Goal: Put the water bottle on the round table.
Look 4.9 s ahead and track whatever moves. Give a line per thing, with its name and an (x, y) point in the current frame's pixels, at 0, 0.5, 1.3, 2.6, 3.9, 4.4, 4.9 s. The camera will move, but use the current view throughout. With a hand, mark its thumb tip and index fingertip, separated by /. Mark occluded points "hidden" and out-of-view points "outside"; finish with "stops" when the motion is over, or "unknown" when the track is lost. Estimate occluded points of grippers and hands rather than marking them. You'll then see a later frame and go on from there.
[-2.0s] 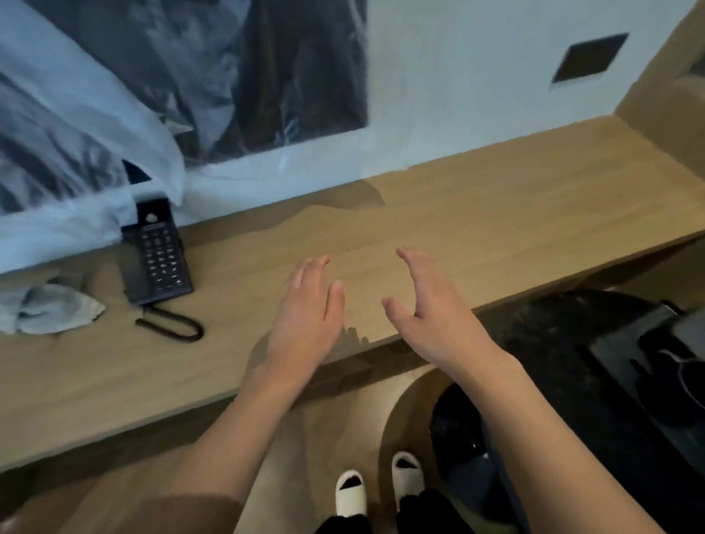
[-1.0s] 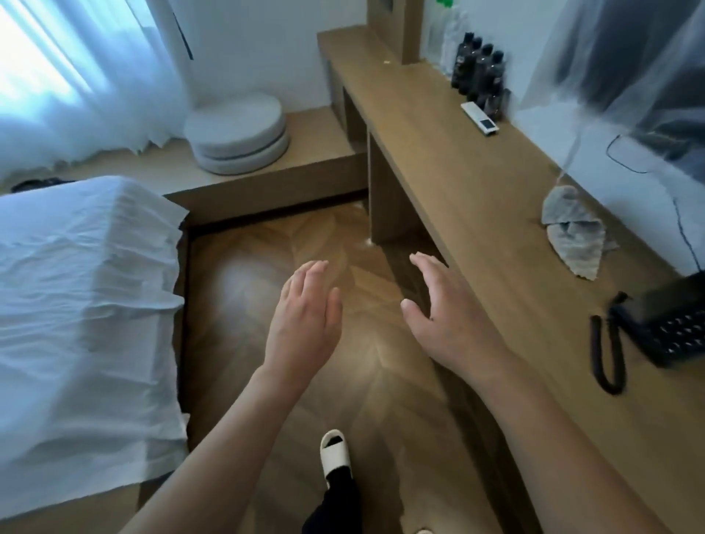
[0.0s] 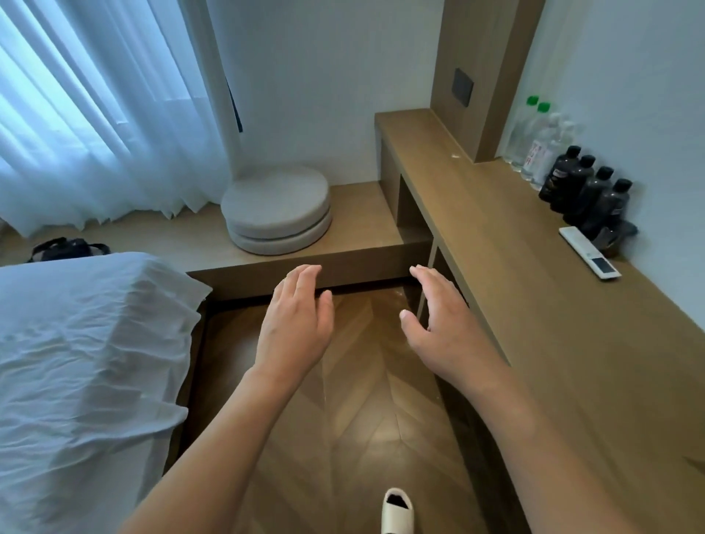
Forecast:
clear bottle with green cap: (520, 131) (520, 131) (520, 131) (520, 131) (520, 140) (510, 129) (492, 128)
clear bottle with green cap: (530, 139) (530, 139) (530, 139) (530, 139) (526, 162) (520, 154) (490, 151)
left hand: (326, 292)/(317, 267) (338, 185)/(333, 172) (406, 110)/(408, 103) (522, 80)/(535, 76) (535, 112)/(532, 109) (529, 92)/(522, 89) (504, 96)/(505, 90)
right hand: (398, 308)/(407, 263) (384, 197)/(391, 170) (443, 123)/(459, 106) (543, 98)/(556, 92) (532, 130)/(543, 130) (526, 120)/(536, 121) (498, 112)/(504, 113)

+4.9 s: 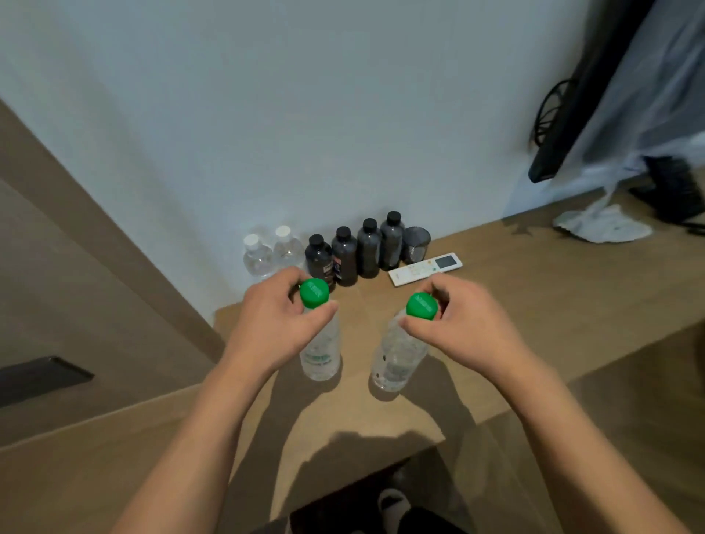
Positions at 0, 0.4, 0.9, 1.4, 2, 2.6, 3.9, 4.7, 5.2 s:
clear bottle with green cap: (319, 337) (523, 360) outside outside outside outside outside outside outside
clear bottle with green cap: (401, 348) (627, 396) outside outside outside outside outside outside outside
left hand: (338, 303)/(320, 299) (591, 331)/(567, 316) outside outside outside outside outside outside outside
right hand: (400, 322)/(420, 312) (669, 371)/(701, 369) outside outside outside outside outside outside outside

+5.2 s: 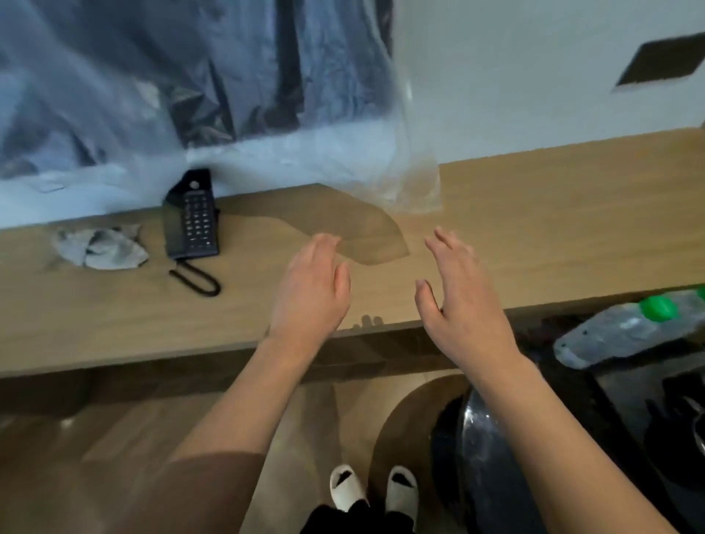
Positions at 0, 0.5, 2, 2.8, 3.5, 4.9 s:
left hand: (342, 263)/(337, 240) outside outside outside outside outside
right hand: (419, 282)/(426, 238) outside outside outside outside outside

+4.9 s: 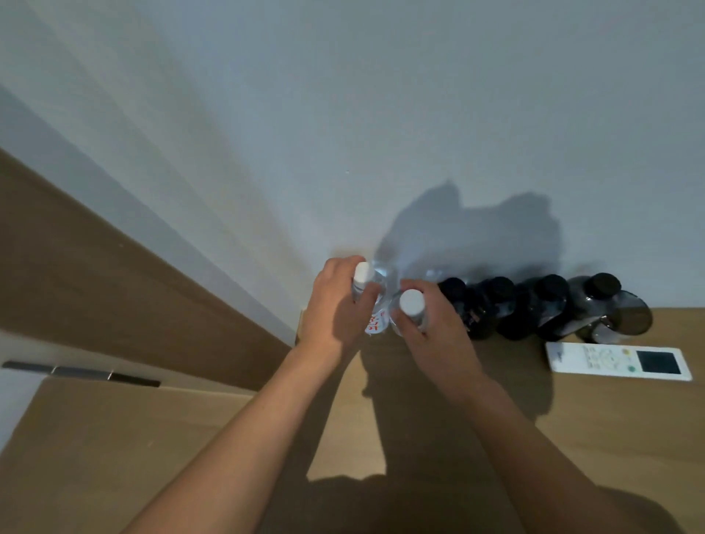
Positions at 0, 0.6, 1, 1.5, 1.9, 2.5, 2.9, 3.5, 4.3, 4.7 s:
white-capped bottle with red and white label: (372, 299) (332, 341) (353, 474) outside hidden hidden hidden hidden hidden hidden
white-capped bottle with red and white label: (409, 312) (436, 364) outside outside hidden hidden hidden hidden hidden hidden
left hand: (374, 284)/(367, 269) (314, 313)/(305, 296) (324, 512)/(317, 468) unknown
right hand: (395, 311)/(401, 288) (419, 324)/(433, 335) outside unknown

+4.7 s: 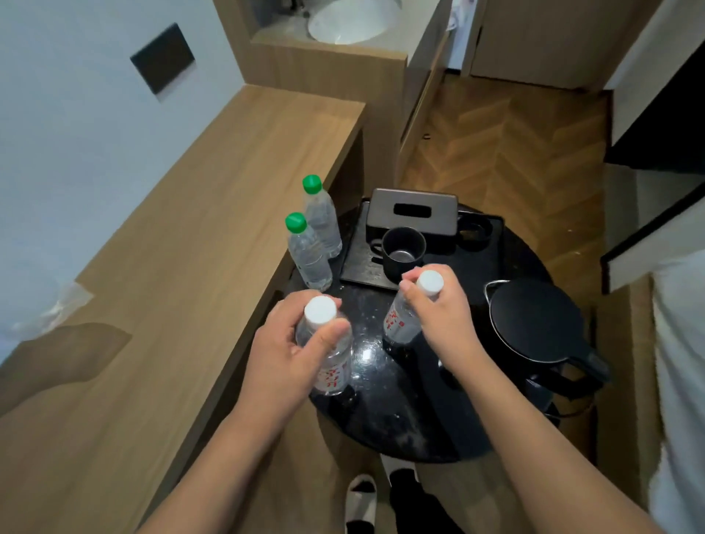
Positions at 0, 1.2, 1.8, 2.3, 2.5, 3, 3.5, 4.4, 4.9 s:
white-capped bottle with red and white label: (327, 350) (350, 276) stops
white-capped bottle with red and white label: (409, 312) (387, 286) stops
left hand: (343, 319)/(339, 305) (304, 264)/(305, 251) outside unknown
right hand: (404, 285)/(408, 278) (358, 253)/(359, 226) (30, 505)/outside unknown

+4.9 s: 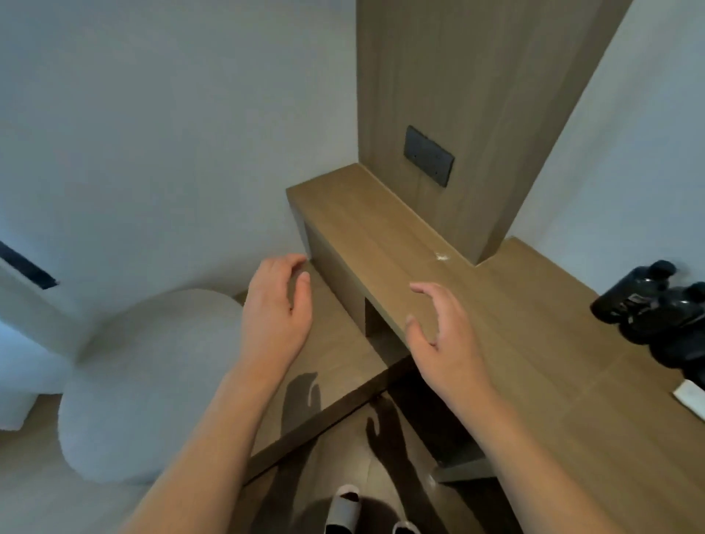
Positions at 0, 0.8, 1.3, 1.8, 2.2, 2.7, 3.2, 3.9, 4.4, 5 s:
dark bottle with black cap: (631, 293) (631, 293) (631, 293) (636, 292) (625, 274) (696, 230) outside hidden hidden hidden
dark bottle with black cap: (661, 315) (661, 315) (661, 315) (668, 313) (677, 299) outside outside hidden hidden hidden
left hand: (302, 272)/(302, 256) (631, 278)/(640, 269) (625, 237)/(627, 234) (663, 276)/(664, 268) (659, 253)/(656, 246) outside outside unknown
right hand: (406, 312)/(406, 280) outside outside (679, 294)/(700, 289) outside outside outside unknown

